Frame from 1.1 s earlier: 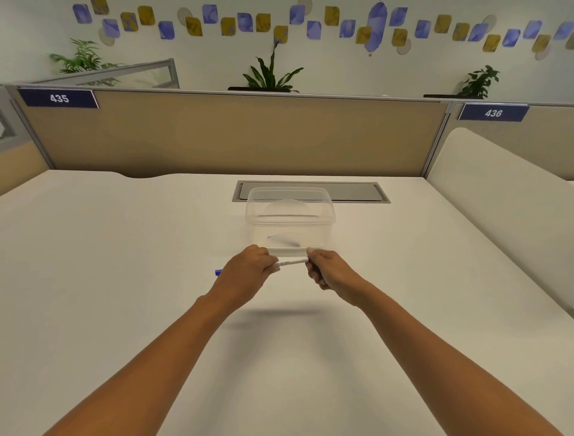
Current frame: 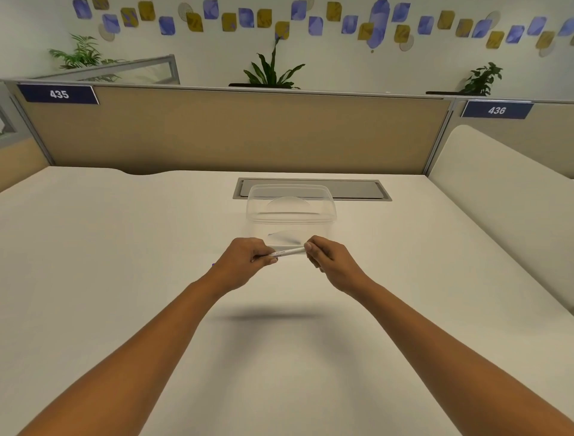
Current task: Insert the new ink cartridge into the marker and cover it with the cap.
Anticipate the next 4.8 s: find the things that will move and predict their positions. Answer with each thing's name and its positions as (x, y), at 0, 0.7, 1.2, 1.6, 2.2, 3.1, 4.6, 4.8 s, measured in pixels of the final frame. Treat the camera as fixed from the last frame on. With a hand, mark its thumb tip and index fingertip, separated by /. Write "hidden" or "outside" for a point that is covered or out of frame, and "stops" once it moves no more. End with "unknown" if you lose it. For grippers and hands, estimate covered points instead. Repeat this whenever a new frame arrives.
left hand: (274, 255)/(276, 257) (278, 256)/(274, 263) (281, 258)/(286, 266) (281, 257)/(283, 261) (275, 251)/(276, 250) (270, 260)/(270, 260) (276, 261)/(278, 258) (272, 262)/(276, 258)
right hand: (305, 242)/(312, 260) (307, 232)/(304, 251) (305, 237)/(298, 234) (305, 238)/(301, 235) (307, 239)/(304, 244) (299, 253)/(309, 272) (310, 254)/(300, 255) (307, 262)/(299, 263)

